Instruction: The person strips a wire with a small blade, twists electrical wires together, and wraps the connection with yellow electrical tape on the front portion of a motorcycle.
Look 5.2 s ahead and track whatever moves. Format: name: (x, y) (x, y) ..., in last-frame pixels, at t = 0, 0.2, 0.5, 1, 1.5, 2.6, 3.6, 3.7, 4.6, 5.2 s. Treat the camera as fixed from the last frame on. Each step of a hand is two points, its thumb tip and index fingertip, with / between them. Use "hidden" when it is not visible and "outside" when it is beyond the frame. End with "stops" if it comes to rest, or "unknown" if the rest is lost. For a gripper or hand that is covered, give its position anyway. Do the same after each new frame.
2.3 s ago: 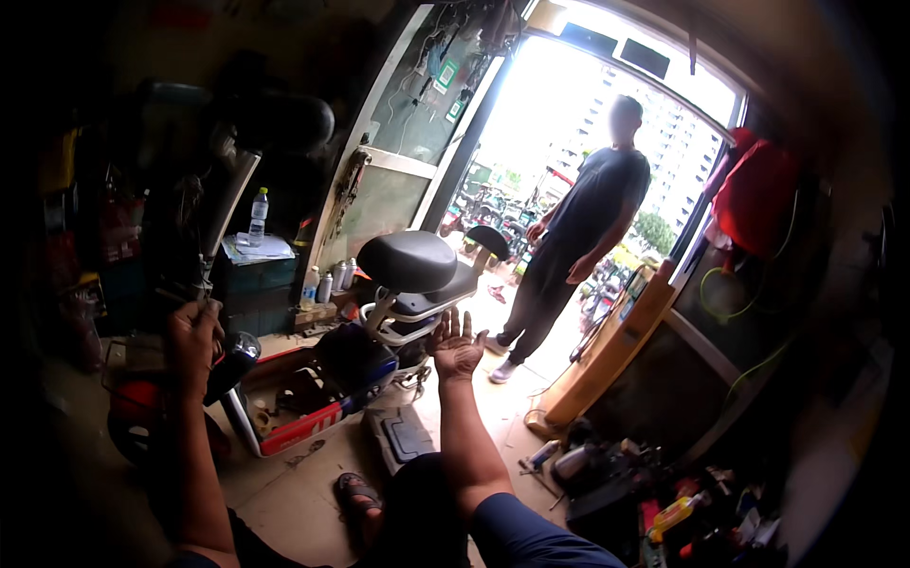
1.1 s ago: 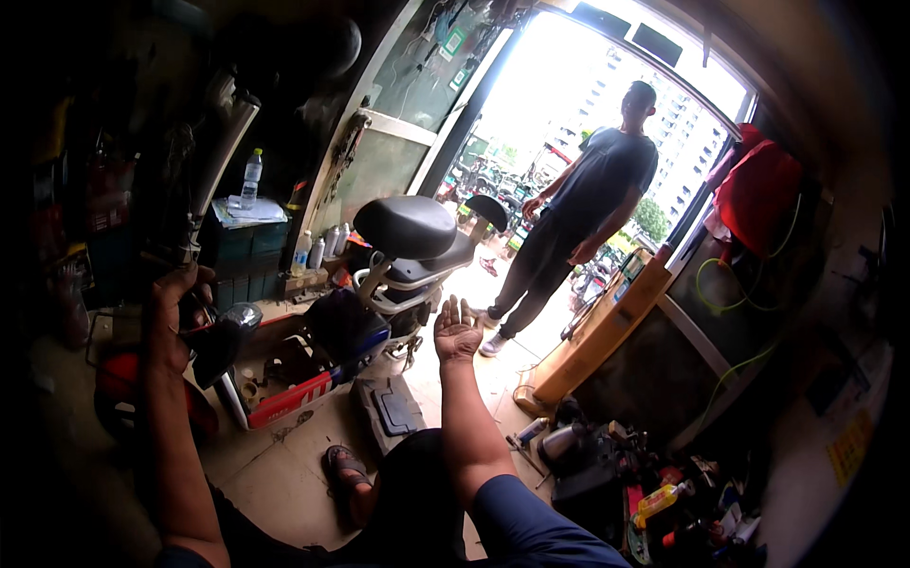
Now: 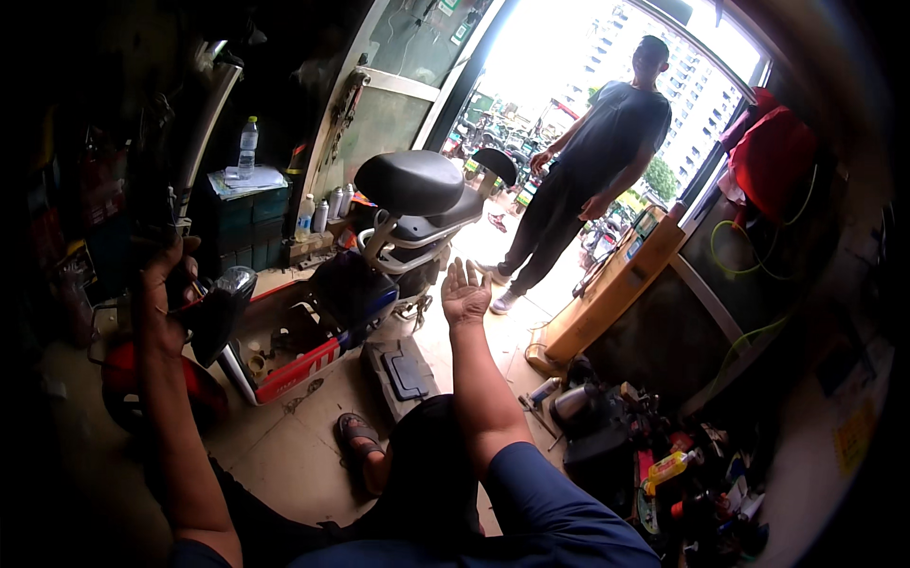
right hand: (489, 272)/(467, 261) (490, 272)/(468, 261) (489, 272)/(468, 262) (460, 197)/(456, 189) (393, 364)/(380, 360) (390, 300)/(383, 286) (391, 383)/(387, 381) (391, 383)/(386, 380) (389, 380)/(378, 376) (395, 381)/(388, 382)

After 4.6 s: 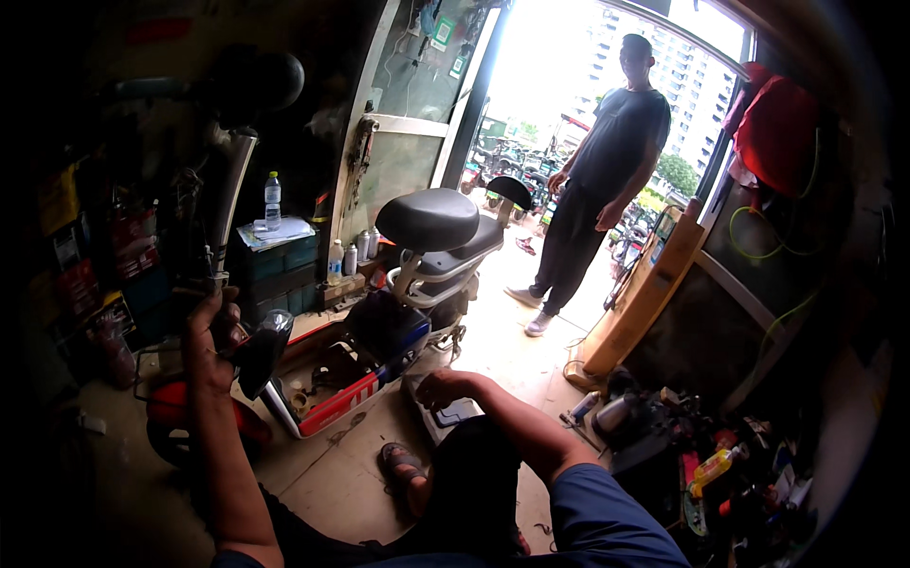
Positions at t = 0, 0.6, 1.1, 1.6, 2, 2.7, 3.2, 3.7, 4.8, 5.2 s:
roll of yellow electrical tape: (299, 399) (299, 399) (299, 399) (299, 399) (299, 399) (299, 399) (299, 399) (299, 402) (298, 280) (238, 285)
right hand: (427, 407)/(416, 404) (432, 407)/(426, 409) (426, 399)/(418, 397) (435, 401)/(431, 410) (447, 453)/(437, 450) (467, 475)/(459, 473) (365, 368)/(361, 365) (319, 410)/(309, 406) (314, 291)/(312, 295) (269, 296)/(266, 293)

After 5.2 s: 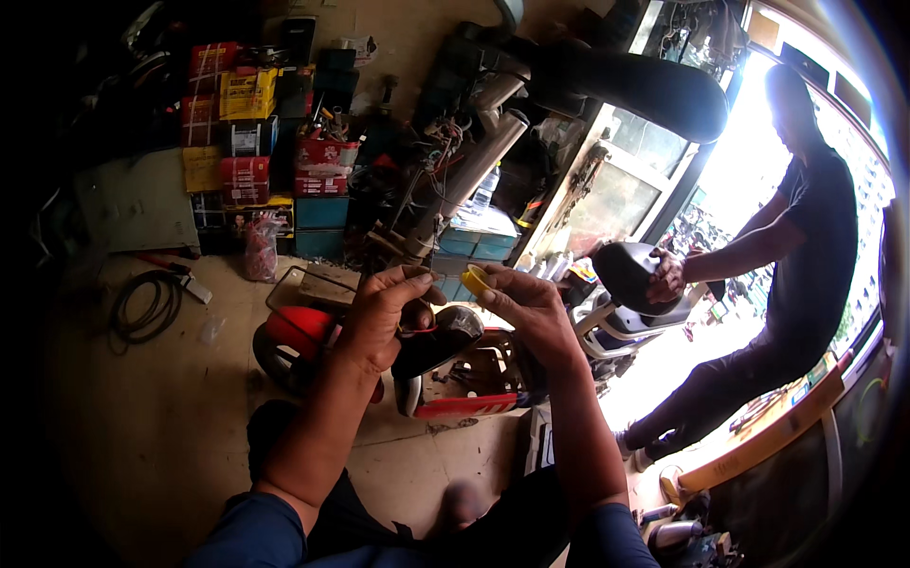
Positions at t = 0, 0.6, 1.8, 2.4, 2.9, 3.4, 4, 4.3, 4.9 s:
roll of yellow electrical tape: (475, 281) (441, 275) (447, 266) (442, 268) (450, 283) (403, 261) (444, 274) (451, 280) (420, 259)
left hand: (426, 278)/(434, 279) (421, 282)/(433, 273) (434, 277)/(434, 297) (442, 287)/(435, 281) (434, 277)/(436, 281) (441, 276)/(443, 290) (435, 267)/(440, 278) (438, 273)/(441, 280) (445, 279)/(449, 286)
right hand: (485, 296)/(480, 290) (454, 287)/(447, 285) (460, 285)/(459, 272) (475, 278)/(471, 275) (478, 306)/(473, 294) (444, 264)/(449, 253) (459, 285)/(457, 268) (471, 297)/(471, 289) (452, 283)/(455, 266)

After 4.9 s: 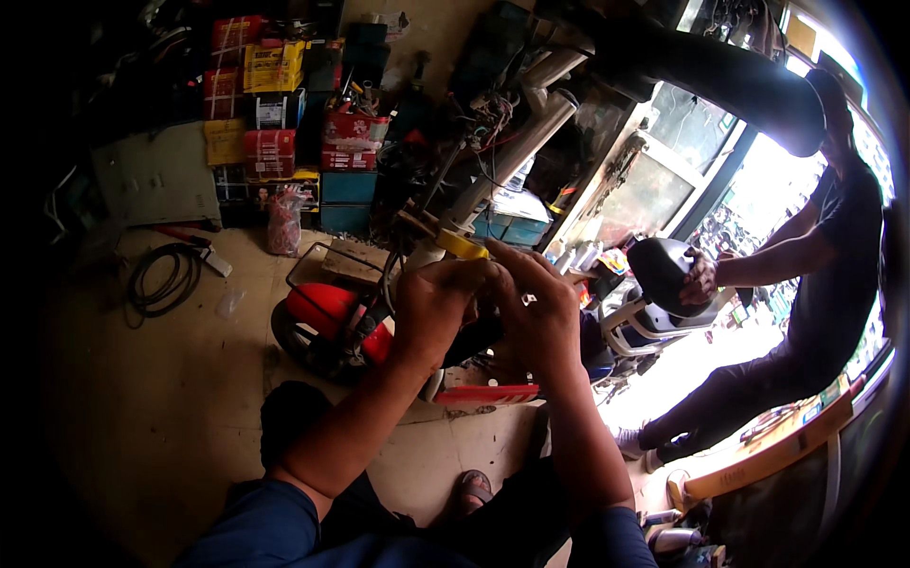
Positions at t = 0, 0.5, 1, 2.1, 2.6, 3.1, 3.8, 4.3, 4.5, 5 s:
black headlight with wires: (476, 337) (465, 331) (468, 323) (500, 330) (499, 331) (499, 331) (506, 326) (492, 338) (491, 341) (482, 343)
roll of yellow electrical tape: (462, 246) (493, 259) (512, 267) hidden (560, 391) (564, 354) hidden hidden hidden hidden
left hand: (483, 265)/(485, 273) (480, 256)/(481, 268) (485, 260)/(479, 271) (515, 260)/(511, 284) (526, 249)/(536, 257) (508, 233)/(505, 243) (502, 250)/(497, 258) (478, 281)/(496, 260) (478, 277)/(487, 266) (474, 262)/(486, 265)
right hand: (491, 271)/(495, 253) (501, 270)/(498, 246) (499, 283)/(511, 259) (511, 277)/(536, 280) (561, 419)/(541, 367) (553, 364)/(566, 348) (490, 347)/(497, 338) (555, 264)/(549, 253) (528, 274)/(523, 261) (509, 284)/(507, 272)

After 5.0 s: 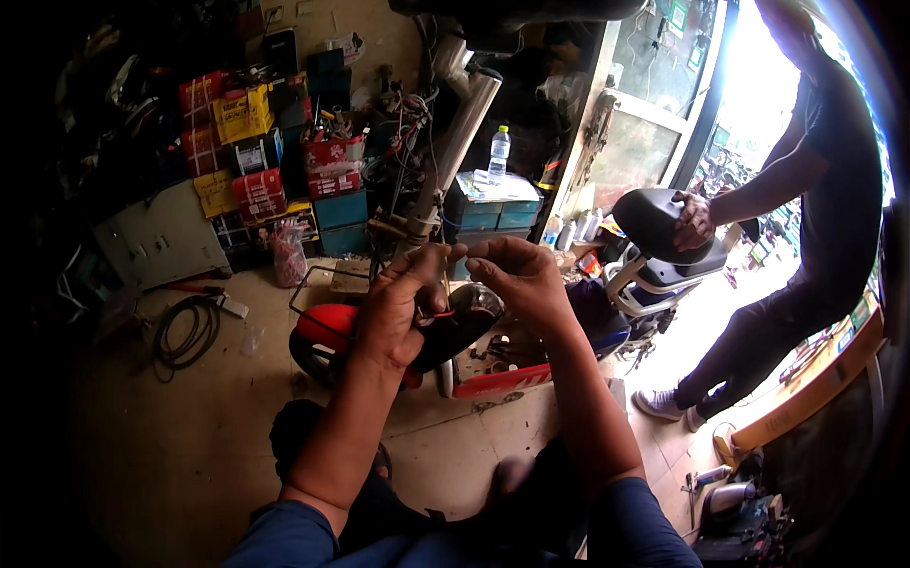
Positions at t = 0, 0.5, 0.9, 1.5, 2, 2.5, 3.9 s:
left hand: (433, 251)/(447, 252) (433, 264)/(448, 249) (432, 276)/(449, 257) (431, 263)/(443, 257) (438, 266)/(446, 264) (443, 266)/(445, 261) (436, 270)/(443, 264)
right hand: (472, 265)/(469, 254) (465, 270)/(460, 265) (480, 275)/(479, 268) (487, 278)/(485, 269) (474, 273)/(470, 266) (466, 274)/(462, 264) (499, 267)/(487, 259)

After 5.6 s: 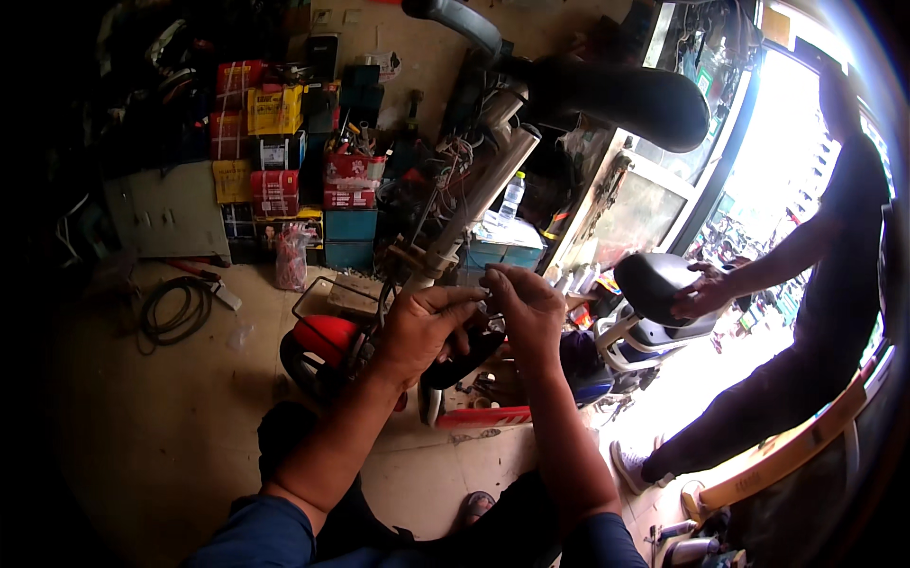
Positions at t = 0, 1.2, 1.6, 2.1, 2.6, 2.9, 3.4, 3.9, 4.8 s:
left hand: (474, 308)/(483, 297) (473, 289)/(474, 287) (477, 291)/(479, 288) (479, 287)/(483, 287) (481, 287)/(484, 286) (482, 286)/(484, 285) (476, 291)/(479, 287) stops
right hand: (494, 276)/(494, 271) (494, 312)/(487, 298) (498, 312)/(489, 294) (496, 288)/(490, 296) (508, 294)/(514, 273) (505, 300)/(497, 287) (492, 289)/(485, 299) (502, 298)/(498, 283) (499, 307)/(489, 287)

